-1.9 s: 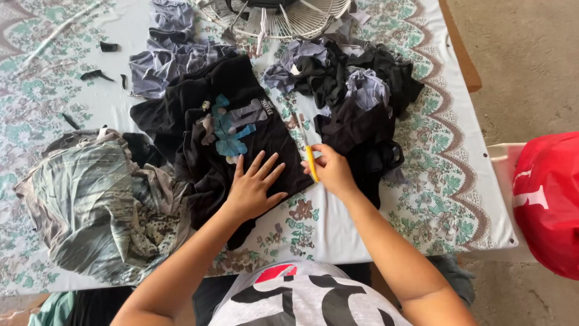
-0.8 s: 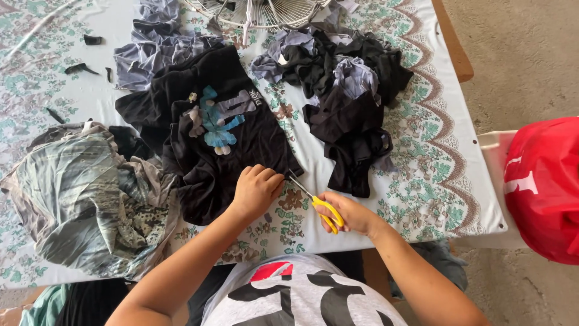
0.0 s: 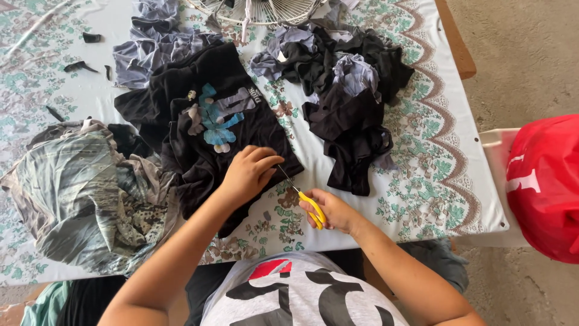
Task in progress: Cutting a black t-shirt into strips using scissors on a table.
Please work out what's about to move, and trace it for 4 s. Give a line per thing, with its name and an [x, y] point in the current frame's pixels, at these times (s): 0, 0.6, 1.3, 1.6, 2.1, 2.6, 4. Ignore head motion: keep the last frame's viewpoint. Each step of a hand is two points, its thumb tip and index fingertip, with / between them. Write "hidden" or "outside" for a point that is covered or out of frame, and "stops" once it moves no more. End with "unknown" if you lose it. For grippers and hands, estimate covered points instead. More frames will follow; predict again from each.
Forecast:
left hand: [275, 167]/[281, 158] [284, 179]/[294, 165] [279, 189]/[297, 170] [279, 190]/[298, 170] [279, 190]/[298, 170] [278, 189]/[298, 171] [268, 178]/[268, 178]
right hand: [302, 202]/[300, 200] [300, 214]/[302, 204] [297, 209]/[298, 207] [292, 206]/[294, 206] [290, 202]/[293, 200] [284, 197]/[290, 200] [293, 191]/[294, 197]

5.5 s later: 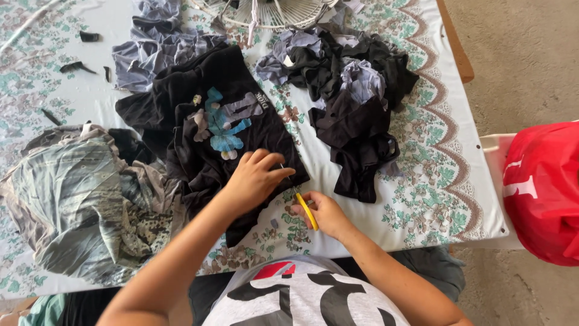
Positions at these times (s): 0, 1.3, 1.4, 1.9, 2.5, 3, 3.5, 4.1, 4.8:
yellow-handled scissors: [299, 196] [298, 190] [297, 189] [296, 191] [295, 186] [295, 186] [294, 183] [292, 178] [289, 176]
left hand: [283, 175]/[289, 171] [284, 191]/[303, 172] [283, 192]/[303, 173] [284, 187]/[290, 166] [293, 222]/[297, 191] [297, 232]/[302, 198] [298, 233]/[303, 198] [297, 235]/[302, 202] [288, 222]/[291, 185]
right hand: [292, 209]/[298, 204] [290, 200]/[295, 199] [290, 200]/[295, 198] [290, 200]/[296, 200] [289, 199]/[295, 197] [291, 198]/[301, 190] [287, 193]/[302, 187] [287, 187]/[300, 183] [283, 186]/[294, 183]

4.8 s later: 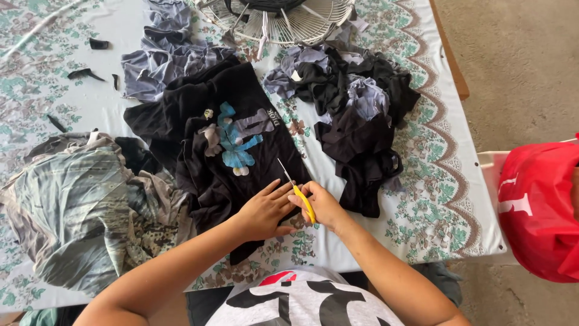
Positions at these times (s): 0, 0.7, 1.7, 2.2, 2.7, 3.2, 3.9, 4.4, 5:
yellow-handled scissors: [296, 187] [293, 184] [288, 170] [290, 172] [292, 175] [291, 170] [288, 162] stops
black t-shirt with elephant print: [231, 155] [231, 157] [232, 159] [234, 162] [238, 167] stops
left hand: [295, 233]/[298, 196] [297, 236]/[301, 198] [297, 236]/[304, 199] [291, 217]/[295, 181] [297, 221]/[300, 190] [286, 211]/[299, 190] [287, 210]/[301, 188] [288, 202]/[290, 173] [289, 208]/[294, 178]
right hand: [290, 197]/[300, 194] [288, 193]/[300, 189] [281, 177]/[295, 177] [285, 178]/[296, 178] [287, 181]/[299, 180] [286, 177]/[298, 175] [281, 166]/[293, 166] stops

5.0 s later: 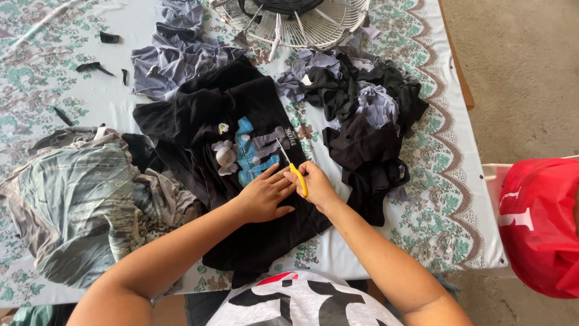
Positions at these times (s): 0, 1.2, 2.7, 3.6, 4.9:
yellow-handled scissors: [292, 167] [287, 159] [284, 158] [292, 173] [286, 158]
black t-shirt with elephant print: [244, 170] [242, 172] [244, 177] [247, 181] [247, 184]
right hand: [287, 173]/[299, 172] [281, 163]/[292, 163] [278, 159]/[291, 164] [287, 180]/[299, 179] [278, 162]/[289, 162]

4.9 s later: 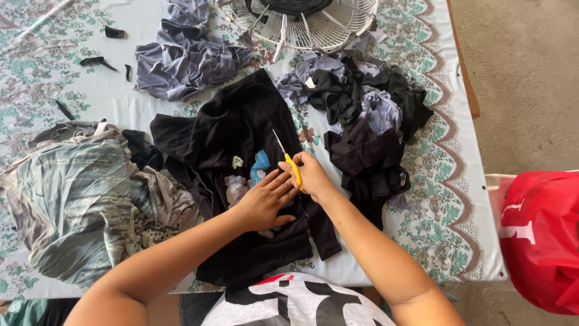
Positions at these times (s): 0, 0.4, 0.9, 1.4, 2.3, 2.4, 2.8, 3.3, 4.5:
yellow-handled scissors: [288, 158] [287, 157] [288, 174] [287, 172] [288, 169] [289, 167] stops
left hand: [295, 219]/[300, 185] [271, 176]/[272, 157] [262, 154]/[263, 146] [270, 131]/[264, 111] [272, 93]/[265, 87] [273, 147]/[267, 143] [282, 192]/[285, 170] [284, 198]/[288, 172] [281, 200]/[292, 183]
right hand: [280, 161]/[291, 162] [283, 160]/[286, 162] [284, 181]/[289, 176] [282, 180]/[288, 174] [282, 180]/[289, 178] [285, 175]/[291, 175] [288, 168]/[293, 169] [289, 166]/[293, 172] [288, 164]/[289, 174]

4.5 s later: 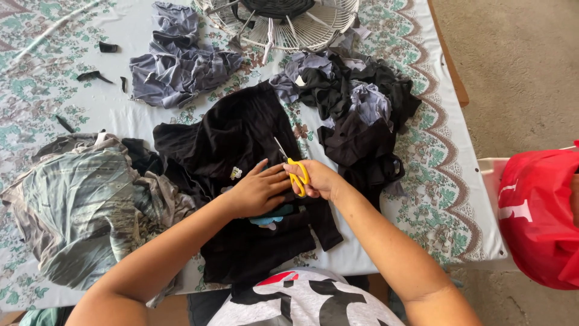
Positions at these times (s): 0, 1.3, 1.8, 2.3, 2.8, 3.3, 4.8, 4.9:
yellow-handled scissors: [290, 163] [287, 159] [285, 153] [285, 156] [289, 157] [287, 154] [285, 150] [284, 147]
left hand: [284, 199]/[293, 182] [286, 207]/[292, 175] [287, 207]/[292, 175] [289, 213]/[295, 181] [286, 203]/[292, 172] [287, 203]/[292, 170] [287, 206]/[294, 174] [287, 206]/[294, 175]
right hand: [288, 164]/[290, 173] [281, 161]/[286, 167] [282, 154]/[285, 164] [280, 159]/[286, 164] [286, 155]/[290, 166] [281, 159]/[289, 162] [279, 152]/[287, 160] [279, 147]/[287, 159]

